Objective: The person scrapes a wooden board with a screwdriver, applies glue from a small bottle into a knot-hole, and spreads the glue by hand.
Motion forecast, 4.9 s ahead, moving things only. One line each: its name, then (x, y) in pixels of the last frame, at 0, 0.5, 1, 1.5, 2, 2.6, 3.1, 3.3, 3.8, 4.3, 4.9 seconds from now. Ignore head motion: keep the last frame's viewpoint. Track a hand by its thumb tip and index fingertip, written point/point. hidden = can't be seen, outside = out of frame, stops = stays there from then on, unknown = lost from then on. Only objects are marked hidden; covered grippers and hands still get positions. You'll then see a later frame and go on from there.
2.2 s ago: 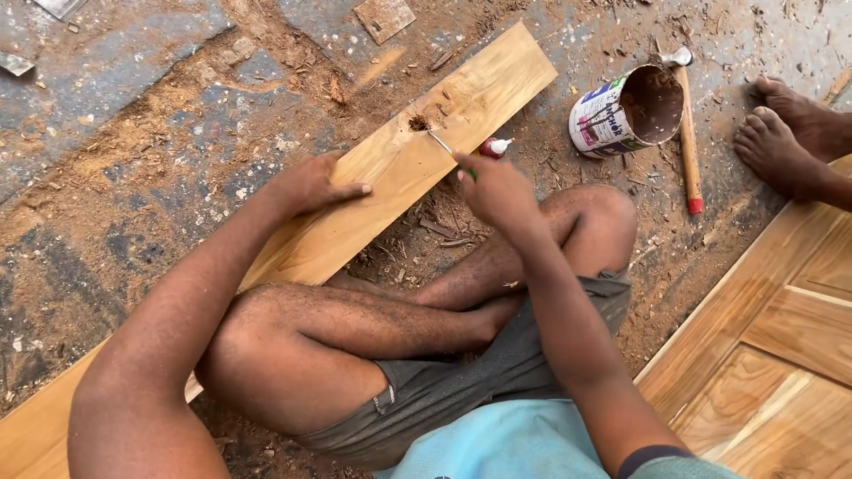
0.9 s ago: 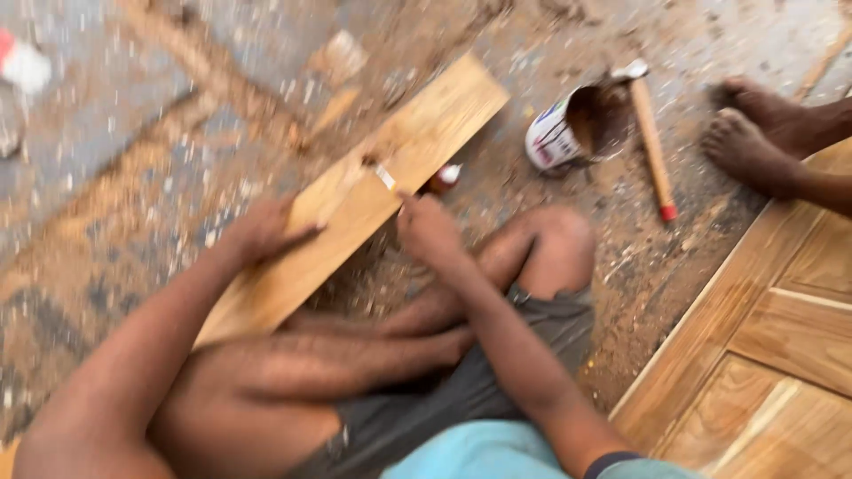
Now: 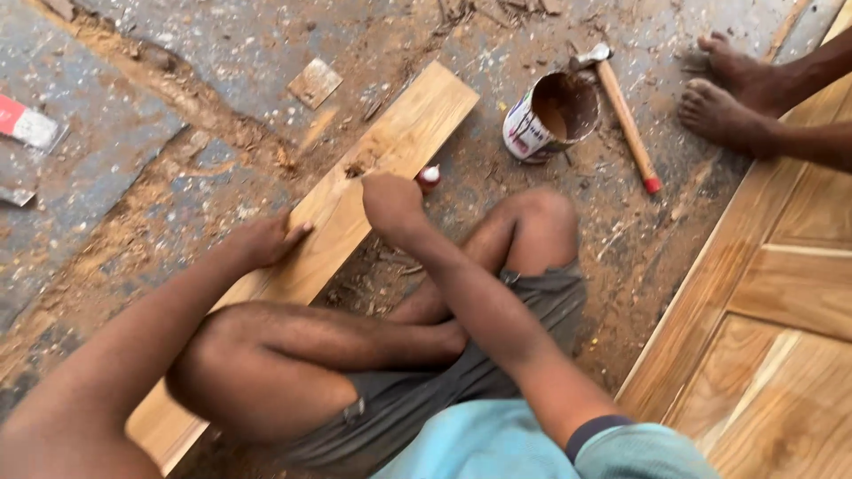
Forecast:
green and yellow screwdriver: (365, 181) (376, 194) (375, 201) (366, 207) (384, 209) (430, 235) (426, 224) (425, 222) (426, 222) (423, 219) (382, 179)
left hand: (308, 225)/(285, 217) (314, 217)/(292, 197) (317, 221)/(296, 195) (330, 181)/(319, 175) (349, 176)/(348, 157) (301, 100)/(315, 124) (369, 149)/(357, 153) (342, 126)/(340, 141) (321, 125)/(316, 114) (293, 138)/(283, 139) (260, 260)/(262, 243)
right hand: (375, 193)/(373, 197) (381, 212)/(377, 192) (379, 212)/(377, 190) (371, 219)/(367, 195) (393, 227)/(383, 201) (435, 253)/(429, 222) (431, 241)/(425, 211) (431, 240)/(424, 209) (432, 240)/(425, 209) (428, 234)/(421, 204) (404, 183)/(384, 173)

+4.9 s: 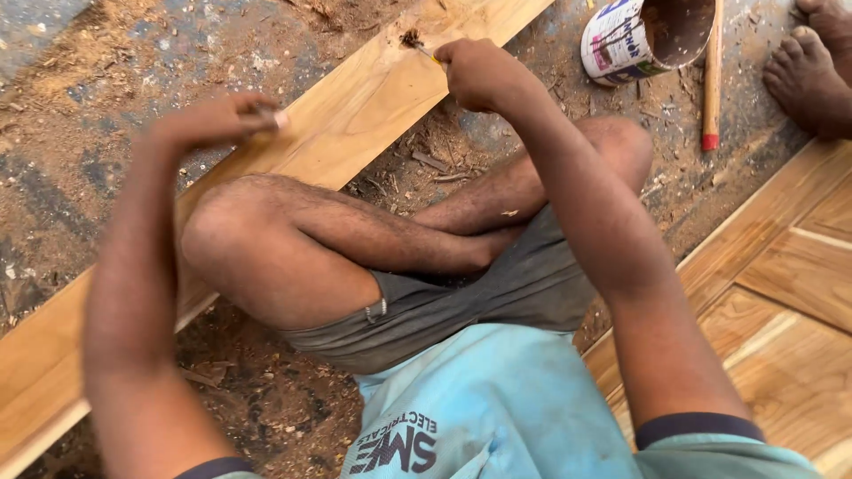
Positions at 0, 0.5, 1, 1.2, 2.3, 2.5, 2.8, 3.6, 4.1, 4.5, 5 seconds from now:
green and yellow screwdriver: (438, 60) (415, 81) (390, 73) (387, 69) (378, 74) (378, 64) (378, 63) (372, 55) (367, 57) (362, 51) (352, 60)
left hand: (284, 125)/(281, 107) (300, 143)/(283, 139) (297, 140)/(278, 142) (301, 141)/(278, 138) (308, 140)/(280, 144) (308, 144)/(286, 140) (304, 145)/(283, 141) (307, 142)/(284, 141) (327, 130)/(311, 69) (336, 126)/(325, 64) (336, 108)/(330, 72)
right hand: (464, 71)/(440, 53) (414, 106)/(415, 63) (383, 89)/(401, 51) (378, 90)/(389, 48) (293, 107)/(294, 79) (289, 96)/(297, 84) (318, 120)/(328, 92) (296, 56)/(316, 70) (305, 58)/(303, 9) (315, 75)/(327, 103) (374, 13)/(354, 0)

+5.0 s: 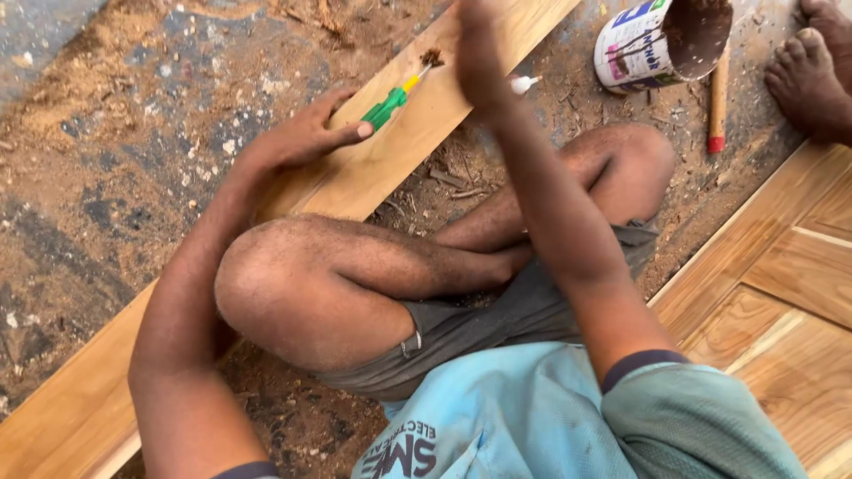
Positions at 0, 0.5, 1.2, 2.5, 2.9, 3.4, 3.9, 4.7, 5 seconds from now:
green and yellow screwdriver: (397, 97) (397, 97) (397, 97) (582, 159) (619, 176) (617, 181) (647, 163) (647, 150) (660, 119)
left hand: (370, 134)/(356, 90) (356, 185)/(361, 141) (355, 179)/(333, 150) (453, 61)/(444, 28) (449, 78)/(427, 81) (273, 22)/outside (414, 51)/(416, 47) (367, 55)/(352, 69) (316, 75)/(307, 48)
right hand: (413, 36)/(389, 20) (371, 26)/(344, 30) (381, 87)/(360, 82) (515, 217)/(556, 215) (556, 253)/(587, 237) (558, 259)/(582, 242) (597, 214)/(602, 216) (606, 208)/(603, 204) (615, 158)/(615, 155)

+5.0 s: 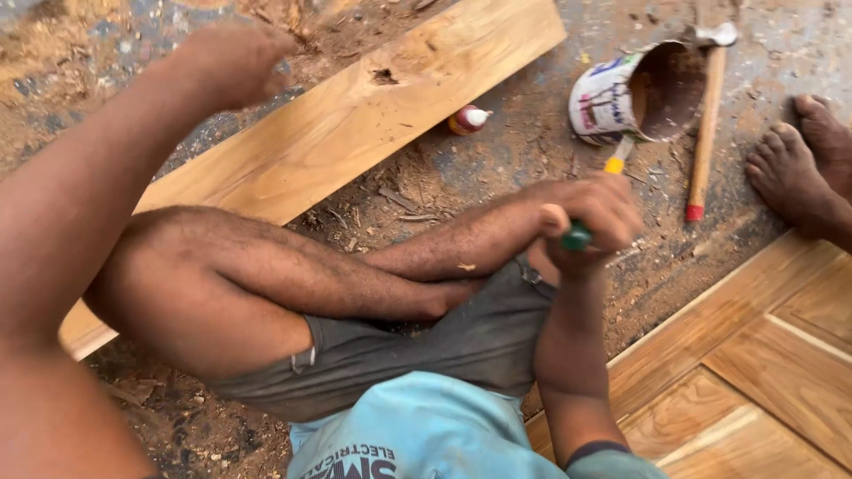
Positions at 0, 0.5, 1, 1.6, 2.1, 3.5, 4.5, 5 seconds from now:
green and yellow screwdriver: (606, 180) (563, 145) (537, 125) (543, 164) stops
left hand: (281, 80)/(278, 53) (320, 149)/(307, 115) (310, 138)/(293, 130) (328, 137)/(297, 124) (325, 132)/(292, 126) (335, 133)/(316, 127) stops
right hand: (545, 213)/(558, 210) (518, 182)/(555, 162) (520, 130)/(535, 111) (652, 114)/(662, 85) (657, 107)/(658, 101) (411, 98)/(402, 90) (413, 83)/(413, 67) (421, 90)/(432, 67)

